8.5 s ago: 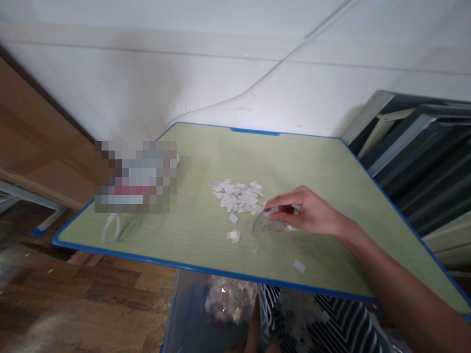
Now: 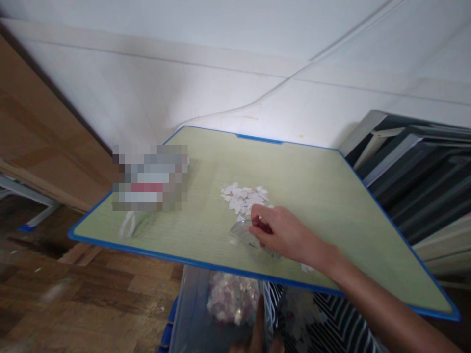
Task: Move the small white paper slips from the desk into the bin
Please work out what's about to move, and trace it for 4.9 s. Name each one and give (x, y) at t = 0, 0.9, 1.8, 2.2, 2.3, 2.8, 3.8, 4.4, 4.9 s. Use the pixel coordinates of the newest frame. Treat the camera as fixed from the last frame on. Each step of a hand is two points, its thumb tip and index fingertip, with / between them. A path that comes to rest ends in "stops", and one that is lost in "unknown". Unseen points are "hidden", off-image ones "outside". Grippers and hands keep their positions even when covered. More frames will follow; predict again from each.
clear plastic protractor: (249, 236) (237, 249) (303, 229) (314, 254) (317, 264) (305, 270) hidden hidden (312, 258)
small cream-white paper piece: (234, 241) (220, 259) hidden hidden hidden hidden hidden hidden hidden
small bunch of white paper slips: (307, 268) (307, 268) (307, 268) (308, 276) (311, 287) hidden hidden hidden hidden
right hand: (251, 227)/(257, 231) (235, 240)/(237, 239) (302, 220)/(295, 218) (310, 241)/(299, 238) (311, 253)/(300, 249) (306, 261)/(296, 255) (251, 304)/(240, 291) unknown

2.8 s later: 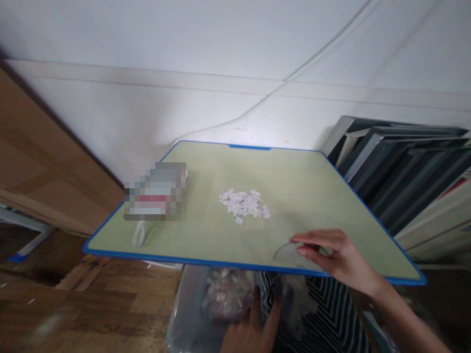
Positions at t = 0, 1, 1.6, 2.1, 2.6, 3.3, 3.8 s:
clear plastic protractor: (296, 256) hidden hidden (302, 247) stops
right hand: (296, 248)/(288, 244) (252, 286)/(242, 281) unknown

